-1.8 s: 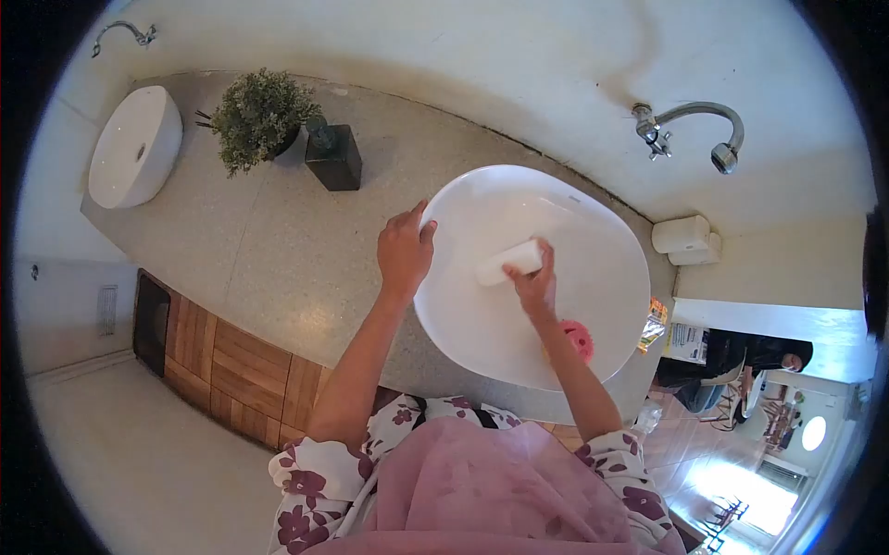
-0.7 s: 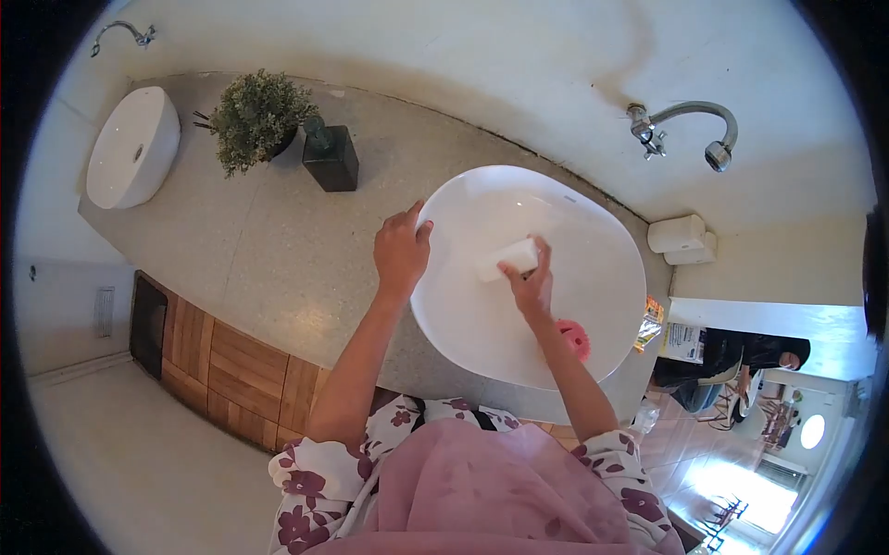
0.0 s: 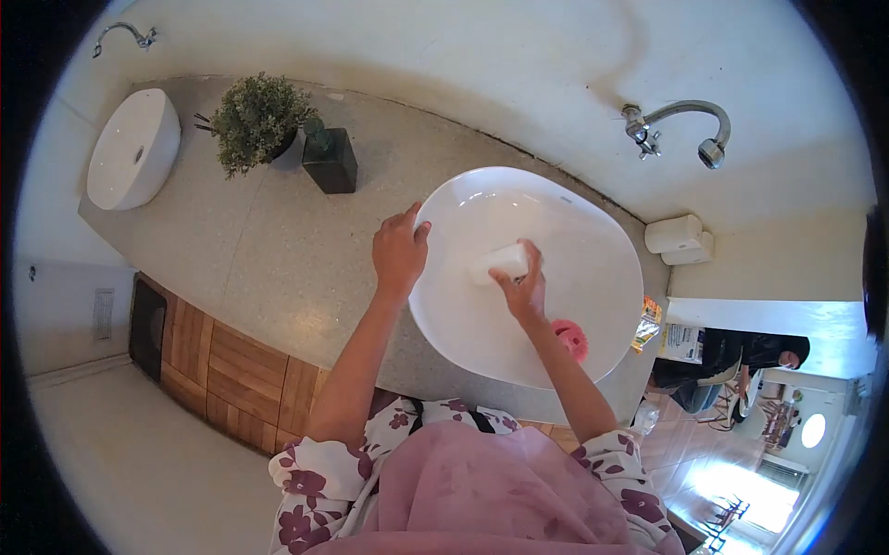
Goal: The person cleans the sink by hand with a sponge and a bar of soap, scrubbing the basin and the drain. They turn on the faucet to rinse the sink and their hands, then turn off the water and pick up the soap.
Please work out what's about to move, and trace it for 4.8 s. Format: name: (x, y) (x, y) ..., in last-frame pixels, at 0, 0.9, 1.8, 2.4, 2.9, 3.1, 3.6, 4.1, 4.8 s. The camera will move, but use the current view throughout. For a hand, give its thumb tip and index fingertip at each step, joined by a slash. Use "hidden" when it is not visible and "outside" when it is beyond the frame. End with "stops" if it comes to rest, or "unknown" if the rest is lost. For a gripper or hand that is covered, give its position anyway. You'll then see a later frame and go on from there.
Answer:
white bar of soap: (500, 264) (533, 277) (493, 271) (493, 291) (487, 272) (488, 302) (486, 281) stops
right hand: (493, 268)/(523, 239) (534, 291)/(560, 265) (491, 298)/(498, 266) (488, 314)/(493, 281) (484, 301)/(490, 267) (488, 324)/(491, 291) (486, 310)/(490, 277) stops

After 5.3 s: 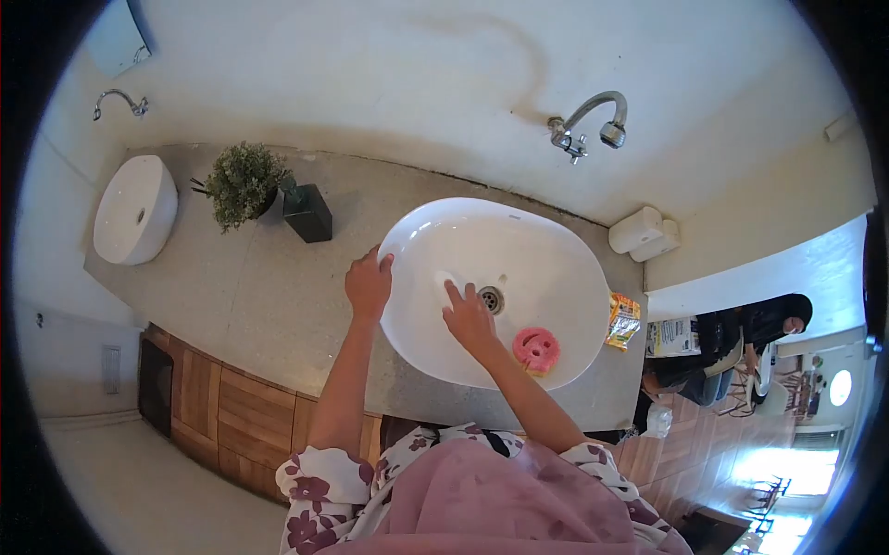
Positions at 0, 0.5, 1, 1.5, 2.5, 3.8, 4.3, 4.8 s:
white bar of soap: (449, 287) (451, 300) (457, 328) (454, 332) (477, 280) (473, 328) (562, 298) (549, 307)
left hand: (391, 257)/(381, 248) (391, 257)/(380, 248) (388, 257)/(377, 249) (389, 258)/(378, 247) (393, 258)/(385, 247) (393, 259)/(373, 238) (387, 273)/(363, 256) (388, 268)/(375, 259)
right hand: (450, 313)/(451, 283) (454, 320)/(453, 290) (458, 345)/(456, 314) (460, 351)/(458, 319) (475, 300)/(481, 270) (475, 347)/(471, 319) (566, 322)/(570, 300) (516, 368)/(523, 331)

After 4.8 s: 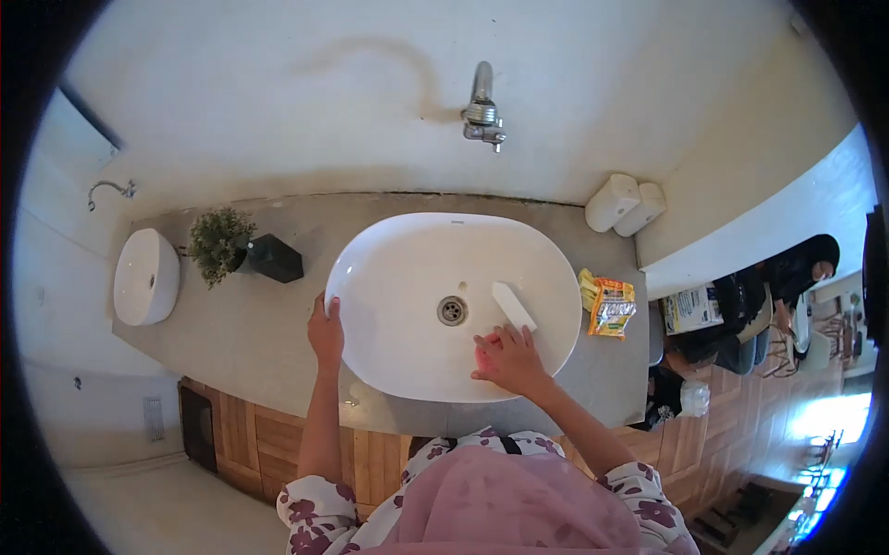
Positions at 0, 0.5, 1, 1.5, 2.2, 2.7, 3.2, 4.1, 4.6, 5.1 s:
pink and yellow smiley sponge: (490, 355) (487, 363) (410, 340) (404, 299) (408, 267) (439, 385) (377, 289) (381, 358) (414, 295) (452, 381)
right hand: (474, 377)/(479, 339) (481, 377)/(476, 345) (407, 343)/(404, 333) (401, 302)/(400, 295) (405, 271)/(401, 265) (428, 382)/(427, 375) (374, 292)/(372, 287) (371, 353)/(369, 343) (411, 296)/(409, 291) (439, 376)/(443, 369)

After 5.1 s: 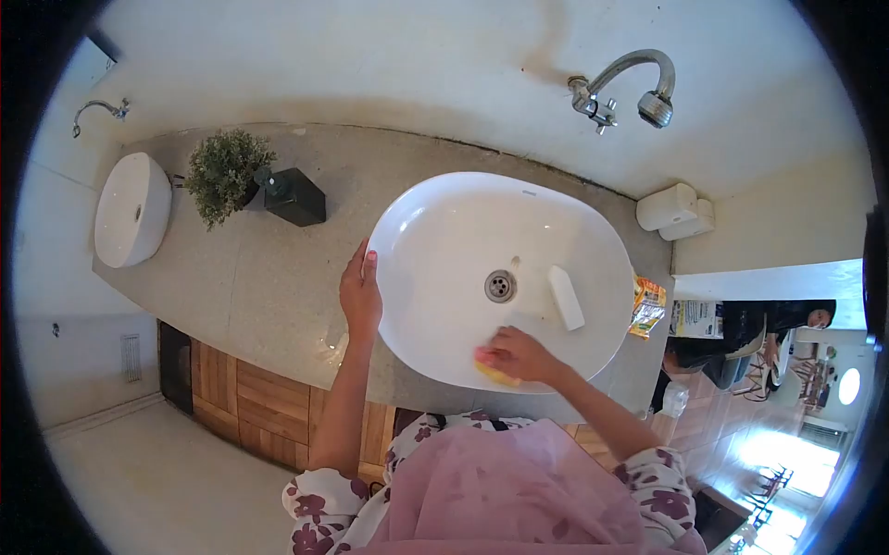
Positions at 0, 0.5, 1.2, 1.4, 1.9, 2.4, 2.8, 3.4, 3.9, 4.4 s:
pink and yellow smiley sponge: (495, 365) (407, 271) (536, 240) (543, 200) (390, 247) (485, 360) (472, 230) (479, 328) (475, 310) (485, 223)
left hand: (370, 254)/(366, 243) (366, 252)/(364, 238) (371, 251)/(363, 233) (365, 251)/(363, 233) (371, 253)/(361, 231) (382, 270)/(371, 243) (381, 267)/(370, 242) unknown
right hand: (487, 362)/(490, 353) (403, 271)/(403, 265) (538, 234)/(545, 229) (546, 191)/(559, 192) (392, 241)/(393, 229) (478, 363)/(476, 355) (470, 239)/(468, 232) (475, 321)/(476, 316) (472, 305)/(474, 298) (486, 220)/(489, 215)

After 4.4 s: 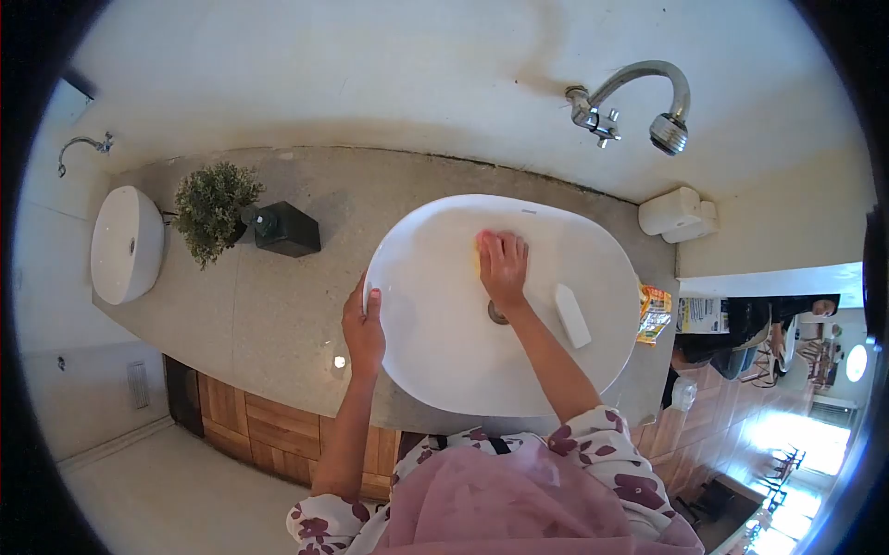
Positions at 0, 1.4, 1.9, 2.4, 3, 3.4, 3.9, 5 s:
pink and yellow smiley sponge: (485, 247) (540, 228) (450, 213) (398, 356) (498, 372) (491, 246) (407, 334) (453, 352)
left hand: (375, 291)/(370, 274) (368, 285)/(367, 268) (364, 287)/(367, 270) (332, 301)/(335, 277) (384, 305)/(366, 260) stops
right hand: (486, 243)/(488, 238) (542, 217)/(547, 211) (454, 202)/(457, 193) (385, 346)/(380, 337) (489, 367)/(491, 361) (488, 245)/(489, 238) (411, 337)/(410, 314) (451, 350)/(442, 345)

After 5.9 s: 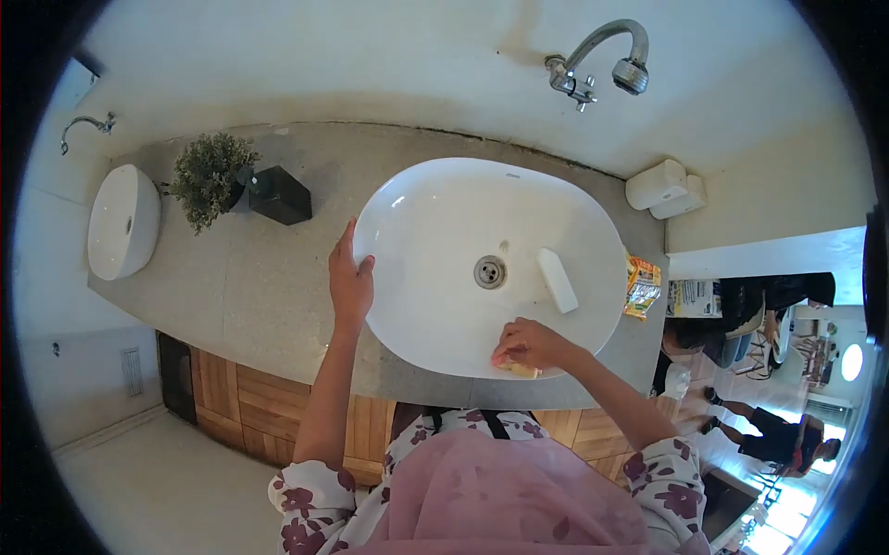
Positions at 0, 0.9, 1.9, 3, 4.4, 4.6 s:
white bar of soap: (557, 280) (557, 280) (557, 280) (557, 280) (551, 267) (544, 263)
pink and yellow smiley sponge: (513, 364) (449, 321) (481, 281) (492, 272) (531, 322) (531, 322)
right hand: (501, 363)/(496, 364) (448, 318)/(441, 314) (480, 283)/(480, 278) (488, 271)/(489, 271) (548, 285)/(561, 255) (542, 284)/(556, 250)

